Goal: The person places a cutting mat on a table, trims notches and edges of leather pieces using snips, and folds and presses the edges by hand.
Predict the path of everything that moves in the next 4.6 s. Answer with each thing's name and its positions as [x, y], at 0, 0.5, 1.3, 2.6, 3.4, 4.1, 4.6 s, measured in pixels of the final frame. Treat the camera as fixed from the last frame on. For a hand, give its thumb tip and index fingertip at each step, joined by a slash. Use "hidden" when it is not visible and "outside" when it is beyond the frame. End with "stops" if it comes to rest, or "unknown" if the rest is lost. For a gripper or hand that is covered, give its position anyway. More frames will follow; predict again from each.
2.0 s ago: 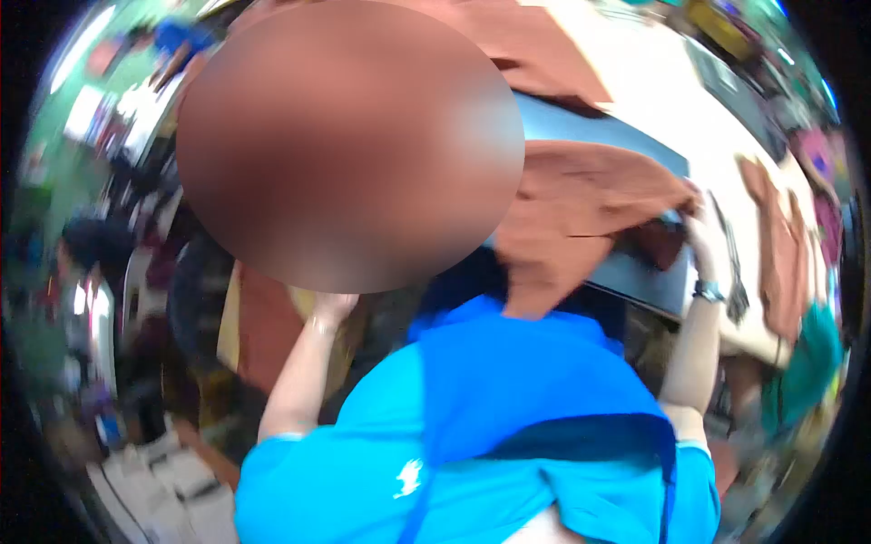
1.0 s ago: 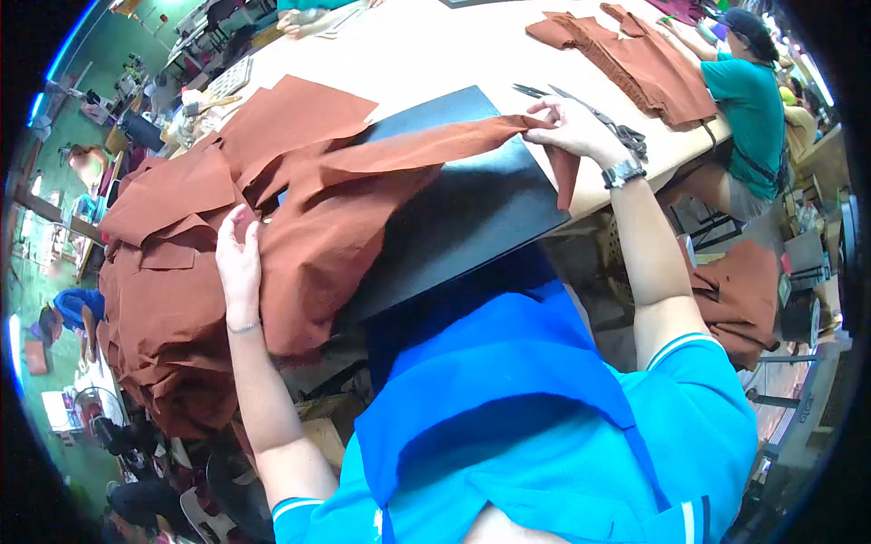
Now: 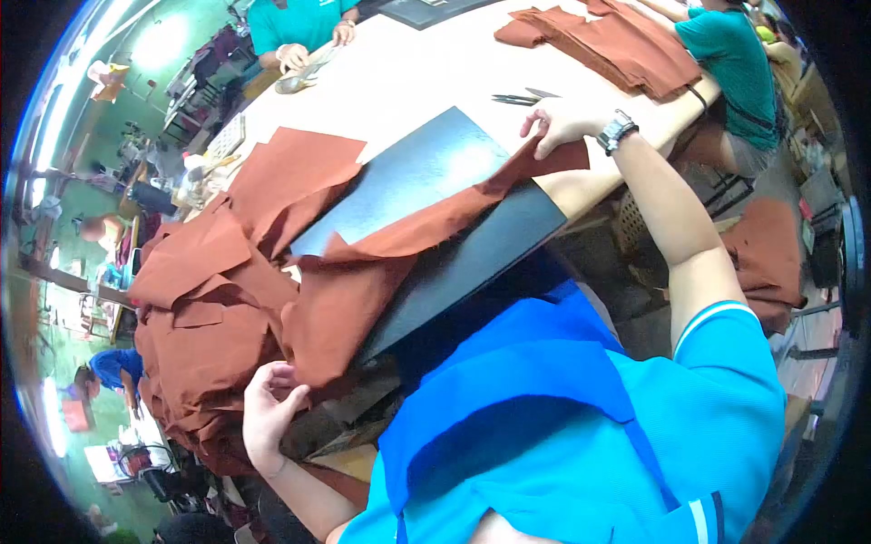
brown leather piece with curved cutout: [374, 258] [390, 242] [327, 182] [328, 186] [349, 179] [354, 176] [359, 176]
small black thread snips: [514, 99] [514, 99] [514, 99] [510, 112] [420, 255] [407, 229] [408, 230]
left hand: [297, 382]/[285, 367] [337, 273]/[345, 256] [267, 264]/[265, 231] [354, 272]/[325, 273] [380, 247]/[381, 229] [374, 259]/[367, 243] [372, 260]/[363, 244]
right hand: [542, 156]/[526, 132] [535, 138]/[527, 126] [522, 272]/[502, 236] [523, 116]/[511, 99] [417, 262]/[422, 268] [395, 219]/[397, 243] [397, 222]/[403, 246]

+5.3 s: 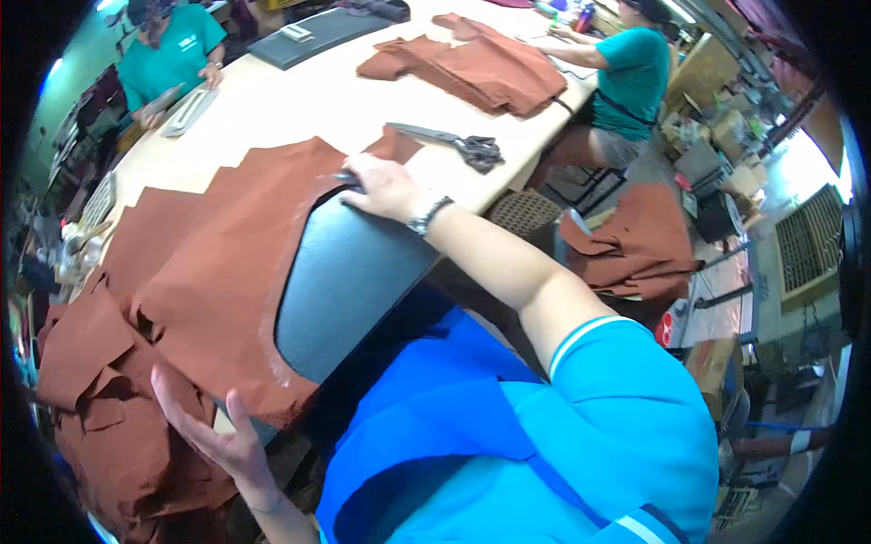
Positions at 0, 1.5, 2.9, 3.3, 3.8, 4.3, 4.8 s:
brown leather piece with curved cutout: [238, 252] [207, 245] [225, 232] [272, 294] [263, 349] [243, 320] [280, 349]
small black thread snips: [347, 178] [320, 223] [433, 163] stops
left hand: [230, 383]/[169, 368] [264, 255]/[260, 255] [270, 324]/[234, 278] [282, 333]/[238, 281] [298, 371]/[242, 332] [341, 292]/[314, 278] [291, 285]/[304, 280]
right hand: [342, 198]/[349, 174] [311, 208]/[304, 227] [433, 126]/[449, 100] [375, 208]/[372, 176] [375, 272]/[367, 258] [349, 230]/[322, 211] [350, 263]/[345, 264]

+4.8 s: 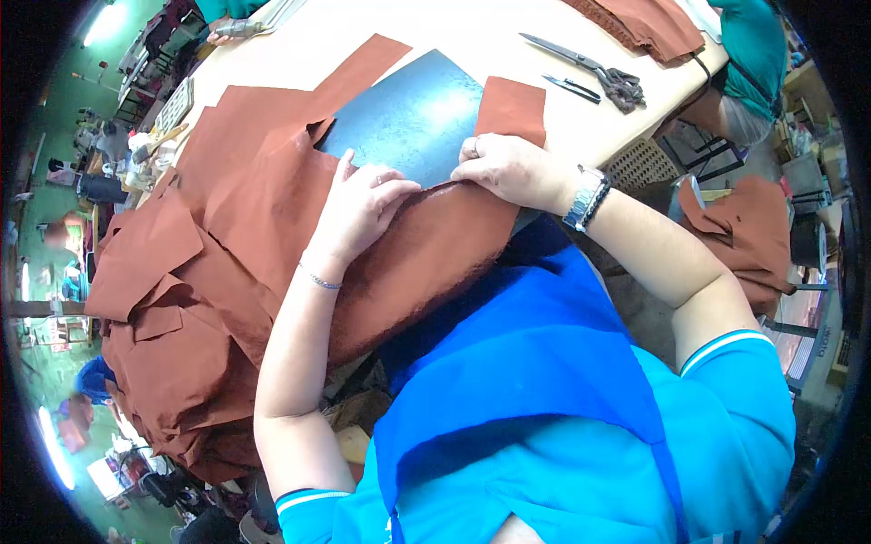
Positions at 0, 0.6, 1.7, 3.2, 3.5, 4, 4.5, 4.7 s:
brown leather piece with curved cutout: [374, 265] [379, 260] [362, 254] [447, 205] [437, 217] [431, 235] [425, 231] [427, 240]
left hand: [398, 193]/[414, 190] [384, 198]/[403, 191] [354, 181]/[365, 173] [390, 202]/[388, 187] [386, 214]/[387, 201] [387, 215]/[386, 207] [367, 246]/[368, 237] [360, 254]/[362, 246]
right hand: [474, 180]/[467, 180] [451, 208]/[435, 190] [439, 203]/[404, 182] [433, 147]/[414, 128] [435, 192]/[402, 149] [420, 215]/[391, 176] [416, 260]/[384, 209] [411, 272]/[383, 214]

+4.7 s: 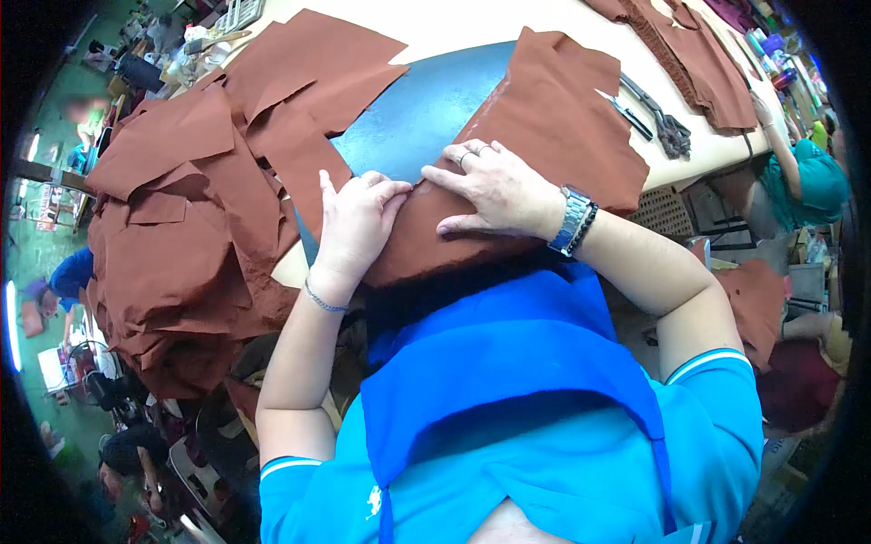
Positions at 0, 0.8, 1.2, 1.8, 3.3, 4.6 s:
brown leather piece with curved cutout: [470, 204] [488, 196] [482, 185] [529, 159] [233, 454] [303, 426]
left hand: [401, 196]/[403, 190] [357, 201]/[367, 199] [355, 202]/[366, 197] [391, 252]/[358, 205] outside [307, 397]/[283, 416]
right hand: [444, 230]/[435, 167] [431, 252]/[413, 187] [416, 260]/[389, 193] [481, 212]/[477, 153] [375, 132]/[368, 106] [373, 137]/[366, 111]

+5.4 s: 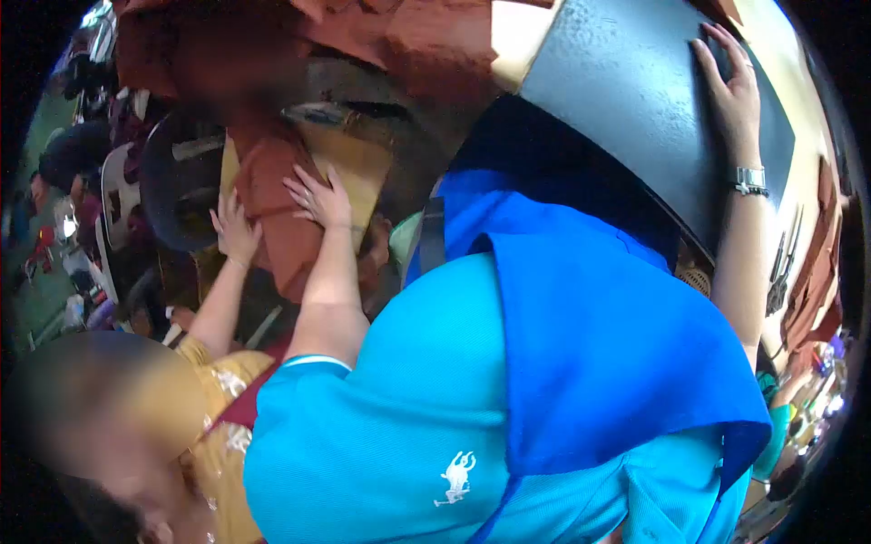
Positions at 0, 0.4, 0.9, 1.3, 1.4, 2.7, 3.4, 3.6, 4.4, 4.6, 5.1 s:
brown leather piece with curved cutout: [283, 204] [230, 194] hidden hidden hidden hidden hidden hidden hidden hidden hidden
brown leather piece with curved cutout: outside outside outside outside outside hidden [769, 64] [771, 57] [765, 52] [766, 51] [768, 65]
small black thread snips: [777, 261] [777, 261] [777, 261] [777, 261] [777, 261] [777, 261] [782, 262] [806, 226] [797, 110] [786, 107] [811, 168]
left hand: [329, 168]/[292, 165] [217, 148]/[211, 152] [168, 106]/[152, 108] outside [713, 33]/[709, 19] unknown
right hand: [699, 46]/[708, 25] [700, 49]/[710, 31] [734, 107]/[743, 79] [756, 134]/[766, 115] [776, 142]/[789, 124] unknown

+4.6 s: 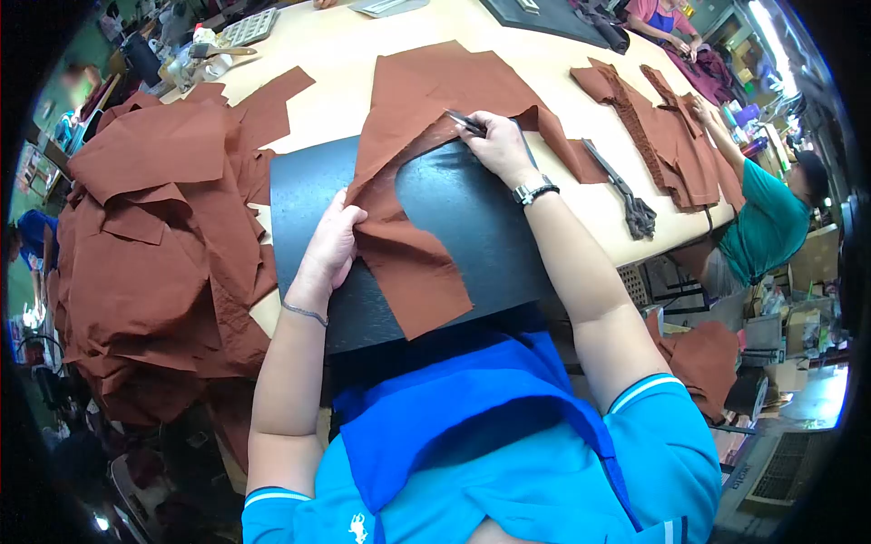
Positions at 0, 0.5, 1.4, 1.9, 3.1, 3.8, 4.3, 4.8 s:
brown leather piece with curved cutout: [425, 102] [437, 109] [421, 104] [406, 115] [408, 135] [427, 140] [409, 153] [421, 153]
small black thread snips: [467, 124] [536, 119] [422, 161] [434, 193] [448, 173] [429, 210] [564, 172] [576, 183]
left hand: [365, 212]/[368, 183] [365, 215]/[374, 182] [358, 203]/[362, 183] [361, 197]/[356, 179] [348, 265]/[324, 228] [413, 209]/[403, 191] [302, 210]/[289, 158] [398, 165]/[394, 157]
right hand: [460, 129]/[464, 128] [521, 107]/[524, 114] [404, 131]/[387, 146] [419, 167]/[399, 194] [424, 188]/[434, 173] [421, 240]/[423, 226] [540, 180]/[556, 158] [554, 189]/[559, 185]

